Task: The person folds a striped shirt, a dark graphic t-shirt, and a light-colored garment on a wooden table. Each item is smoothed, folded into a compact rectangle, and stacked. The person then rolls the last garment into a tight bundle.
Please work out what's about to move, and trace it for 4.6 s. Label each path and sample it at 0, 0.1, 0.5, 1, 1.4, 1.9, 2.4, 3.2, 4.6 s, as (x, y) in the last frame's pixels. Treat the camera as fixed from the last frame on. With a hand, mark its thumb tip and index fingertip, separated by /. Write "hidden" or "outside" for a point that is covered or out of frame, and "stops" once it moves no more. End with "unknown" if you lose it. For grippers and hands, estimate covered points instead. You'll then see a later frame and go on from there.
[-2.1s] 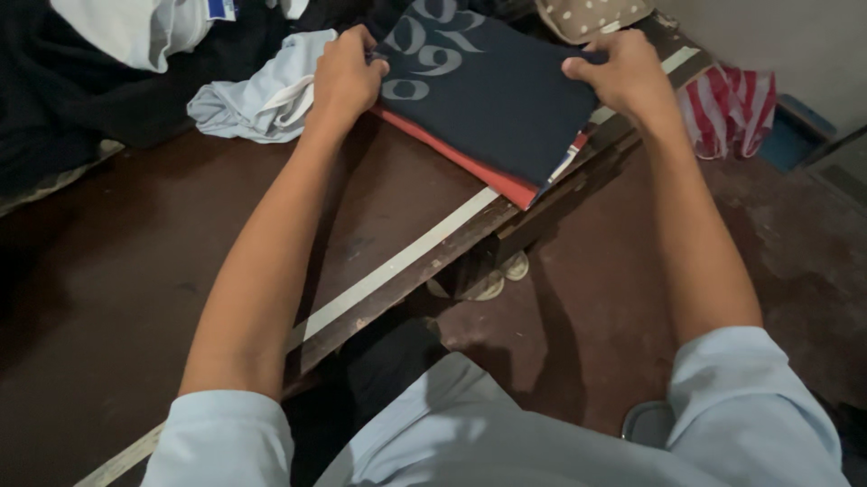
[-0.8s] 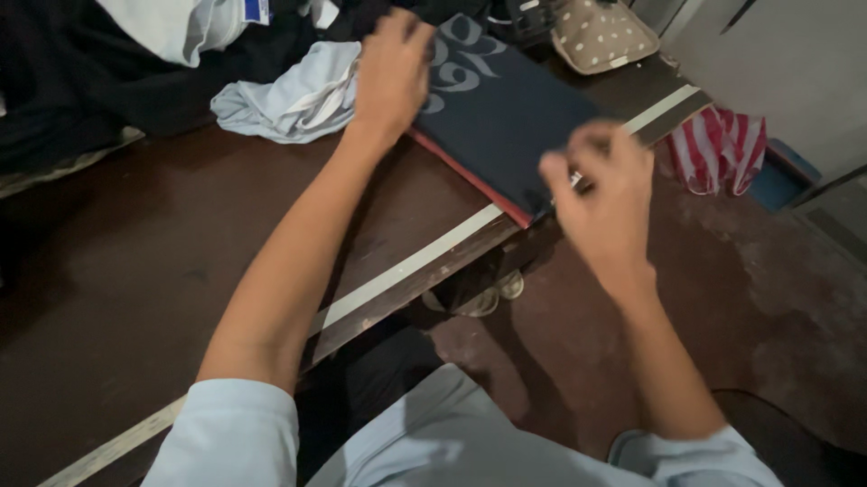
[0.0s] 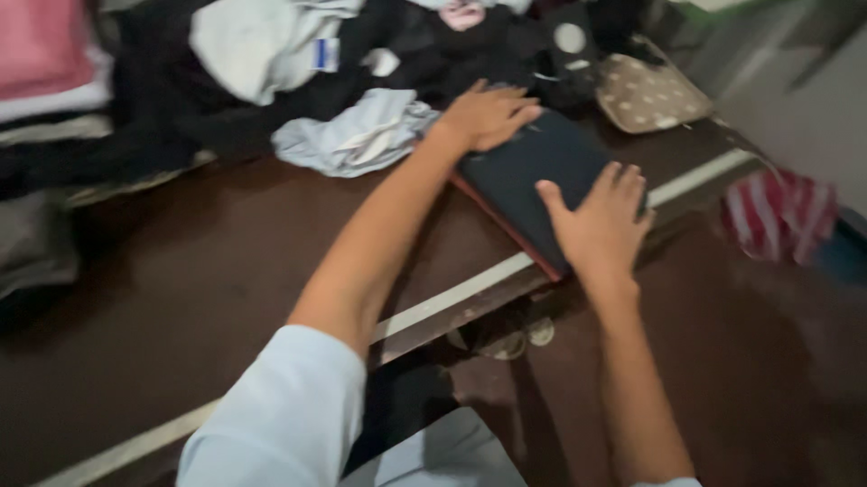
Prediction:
light blue garment: (355, 135) (355, 135) (355, 135) (355, 135) (355, 135) (325, 135) (244, 226) (215, 252) (220, 229)
left hand: (533, 115)/(531, 97) (527, 111)/(528, 92) (342, 234)/(351, 212) (255, 261)/(244, 261) (230, 256)/(225, 254) (200, 261)/(196, 257) (176, 261)/(160, 220) (194, 259)/(174, 225) outside
right hand: (544, 186)/(621, 166) (549, 187)/(625, 168) (436, 211)/(429, 192) (264, 259)/(249, 243) (272, 211)/(269, 202) (339, 158)/(325, 129) (276, 159)/(263, 163) (252, 184)/(236, 180) (354, 73)/(362, 67)

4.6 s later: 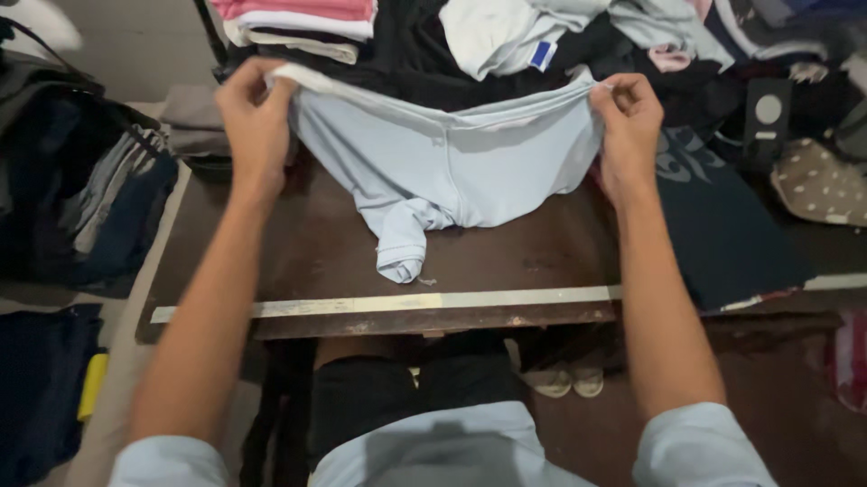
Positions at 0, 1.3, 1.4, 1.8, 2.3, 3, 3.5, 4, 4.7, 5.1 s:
light blue garment: (444, 165) (437, 159) (439, 155) (441, 148) (426, 152) (431, 146) (441, 139) (448, 149) (456, 175) (455, 180)
left hand: (285, 72)/(289, 70) (284, 93)/(288, 94) (276, 88)/(277, 87) (272, 81)/(275, 75) (268, 75)/(272, 56) (271, 66)/(267, 62) (270, 75)/(271, 67) (268, 89)/(266, 77) (461, 94)/(459, 93) (464, 134)/(463, 120)
right hand: (599, 85)/(610, 83) (576, 126)/(583, 104) (585, 118)/(593, 104) (617, 111)/(626, 110) (569, 140)/(573, 131) (600, 114)/(586, 116) (607, 100)/(615, 93) (623, 109)/(628, 92) (484, 119)/(470, 99) (478, 122)/(480, 119)

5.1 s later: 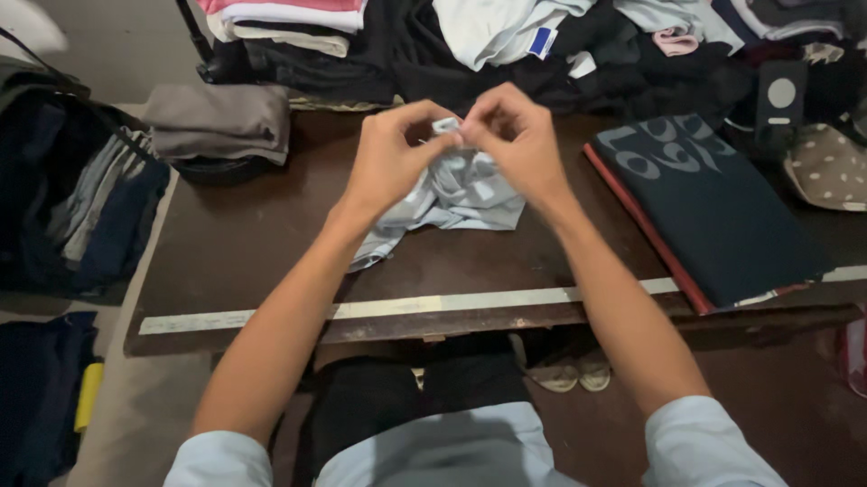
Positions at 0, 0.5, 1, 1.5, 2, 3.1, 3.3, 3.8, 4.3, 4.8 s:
light blue garment: (447, 192) (428, 195) (426, 191) (423, 191) (430, 186) (465, 171) (469, 170) (461, 173) stops
left hand: (457, 139)/(455, 123) (423, 138)/(426, 130) (404, 116)/(405, 107) (402, 120)/(405, 112) (402, 123)/(405, 116) (434, 157)/(439, 145) (435, 170)/(444, 155) (433, 178)/(442, 161) (435, 176)/(445, 160) (435, 165)/(439, 153)
right hand: (472, 124)/(473, 122) (455, 174)/(450, 139) (440, 171)/(439, 140) (433, 184)/(441, 164) (457, 171)/(482, 160) (504, 166)/(516, 160) (503, 178)/(514, 138) (480, 163)/(486, 164) (473, 149)/(477, 147) (475, 164)/(474, 147)

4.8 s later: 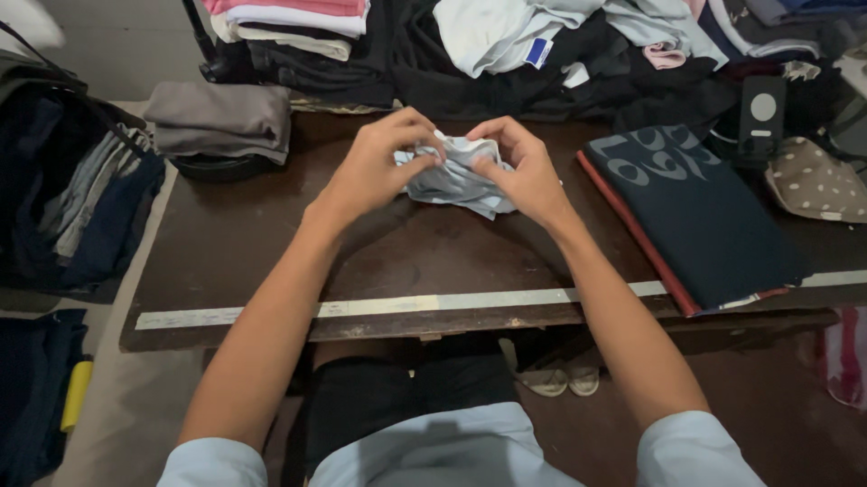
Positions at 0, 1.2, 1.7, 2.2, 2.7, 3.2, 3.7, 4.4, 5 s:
light blue garment: (458, 176) (469, 163) (450, 164) (460, 163) (464, 170) (476, 146) (446, 236) (428, 248) (433, 242)
left hand: (437, 162)/(442, 150) (425, 140)/(422, 124) (407, 120)/(402, 109) (418, 132)/(408, 117) (424, 143)/(405, 129) (412, 103)/(390, 95) unknown
right hand: (474, 163)/(474, 146) (533, 112)/(525, 122) (506, 147)/(515, 160) (514, 152)/(524, 153) (515, 155)/(518, 145) (562, 115)/(558, 98) (604, 70)/(590, 71) (483, 162)/(484, 158) (480, 130)/(482, 128)

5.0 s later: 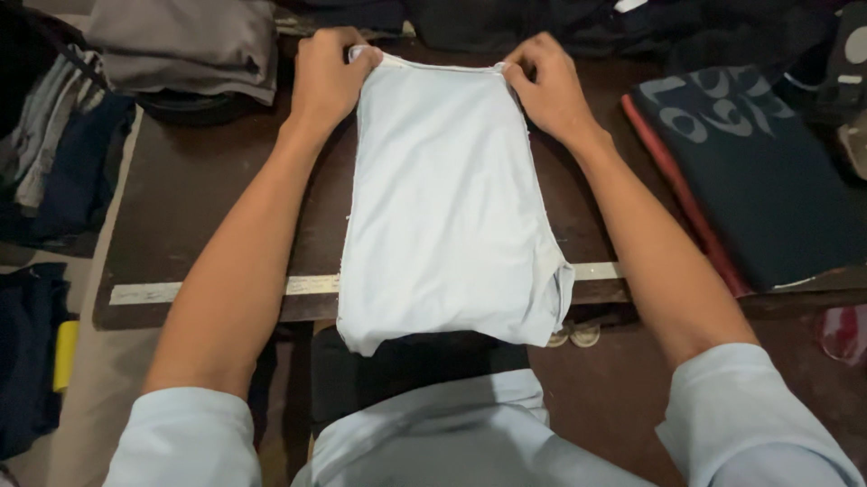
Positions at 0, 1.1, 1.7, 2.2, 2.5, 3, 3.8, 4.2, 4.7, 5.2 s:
light blue garment: (447, 203) (455, 194) (453, 206) (457, 186) (454, 180) (455, 183) (454, 182) (449, 180) stops
left hand: (376, 53)/(363, 52) (407, 51)/(403, 35) (535, 171)/(533, 167) (445, 339)/(462, 284) (399, 305)/(409, 273) (398, 280)/(398, 265) (389, 286)/(389, 280) (386, 275)/(388, 268) stops
right hand: (507, 66)/(510, 64) (552, 256)/(569, 256) (566, 253)/(577, 264) (547, 309)/(539, 270) (559, 288)/(545, 259) (560, 259)/(557, 243) (554, 262)/(568, 261) (553, 260)/(547, 255) (549, 263)/(551, 261) (550, 269)/(545, 260)

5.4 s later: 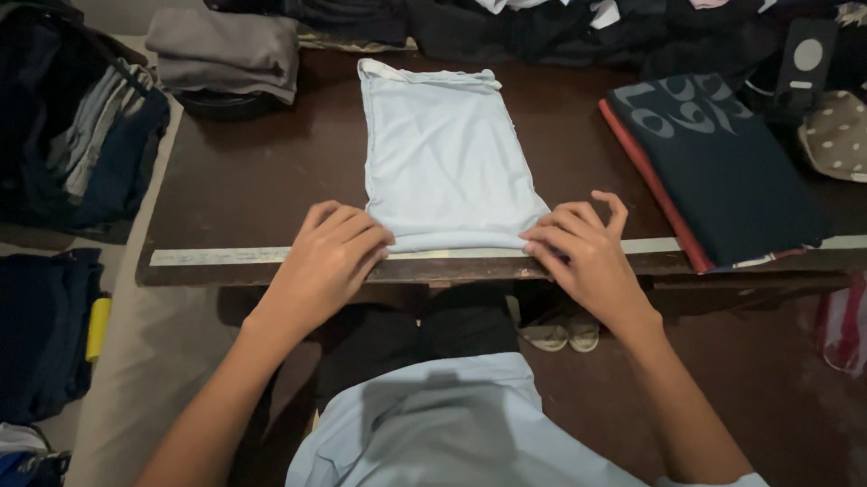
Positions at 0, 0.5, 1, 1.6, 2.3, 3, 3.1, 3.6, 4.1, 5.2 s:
light blue garment: (444, 160) (441, 166) (444, 160) (444, 159) (440, 154) (436, 153) stops
left hand: (387, 253)/(385, 241) (379, 251)/(389, 242) (389, 248)/(383, 239) (387, 267)/(392, 238) (420, 270)/(407, 225) (387, 222)/(389, 214) (386, 219)/(387, 212) (389, 228)/(390, 214) (383, 216)/(382, 211) (374, 201)/(372, 192)
right hand: (527, 249)/(528, 241) (537, 246)/(525, 242) (527, 241)/(524, 235) (534, 235)/(524, 226) (499, 261)/(510, 219) (525, 215)/(525, 210) (523, 215)/(526, 210) (516, 226)/(517, 211) (522, 207)/(522, 203) (512, 209)/(505, 191)

